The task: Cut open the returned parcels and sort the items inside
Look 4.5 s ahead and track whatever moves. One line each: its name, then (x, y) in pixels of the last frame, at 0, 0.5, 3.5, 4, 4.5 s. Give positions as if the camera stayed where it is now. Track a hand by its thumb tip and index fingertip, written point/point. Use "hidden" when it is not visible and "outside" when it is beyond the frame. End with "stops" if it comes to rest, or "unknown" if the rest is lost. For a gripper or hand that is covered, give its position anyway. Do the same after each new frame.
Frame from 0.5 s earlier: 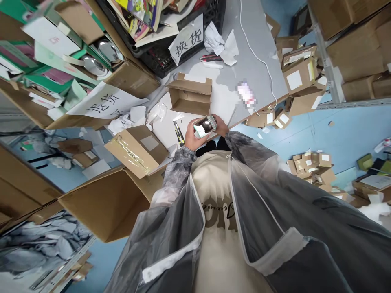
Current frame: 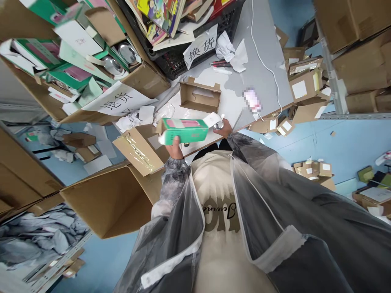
cream tumbler with steel lid: (218, 125) (220, 133) (180, 146) (186, 159) (182, 163)
left hand: (182, 128)/(179, 126) (186, 121)/(182, 121) (175, 140)/(169, 134) (176, 148)/(186, 147) (164, 153)/(175, 150)
right hand: (213, 129)/(215, 121) (213, 138)/(215, 125) (183, 148)/(199, 151) (179, 144)/(192, 136) (199, 140)/(199, 134)

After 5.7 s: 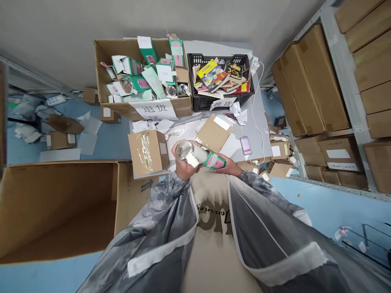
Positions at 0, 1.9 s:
brown cardboard parcel with white label: (214, 133) (215, 149)
right hand: (213, 172)/(210, 155) (225, 151)/(222, 143)

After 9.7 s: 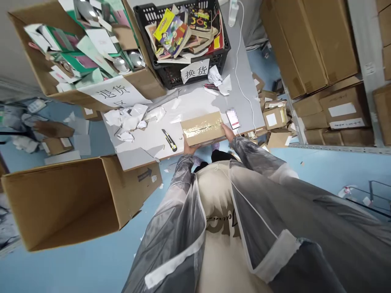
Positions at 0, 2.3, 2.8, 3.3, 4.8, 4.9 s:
yellow and black utility knife: (170, 141) (170, 141) (170, 141) (168, 139) (181, 142) (181, 140)

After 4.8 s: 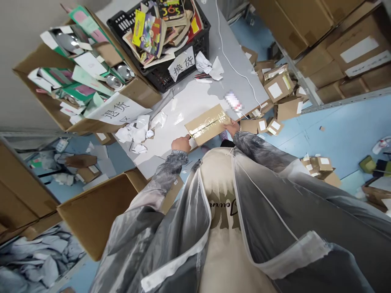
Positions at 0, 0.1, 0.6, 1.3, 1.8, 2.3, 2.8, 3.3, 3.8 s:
yellow and black utility knife: (189, 138) (189, 137) (187, 144) (186, 141) (193, 149) (181, 144) (186, 129) (186, 132) (182, 129)
left hand: (187, 144)/(187, 139) (188, 144)/(188, 139) (191, 144)/(187, 144) (191, 140)/(192, 141) (197, 148)/(197, 148) (190, 142)/(191, 146) (198, 127)/(191, 128) (199, 130)/(192, 132) (196, 129)/(186, 129)
right hand: (221, 124)/(224, 118) (222, 123)/(226, 113) (205, 126)/(198, 116) (206, 124)/(202, 114) (205, 121)/(201, 113) (204, 122)/(202, 113) (197, 122)/(197, 109) (190, 112)/(203, 108) (209, 133)/(207, 125)

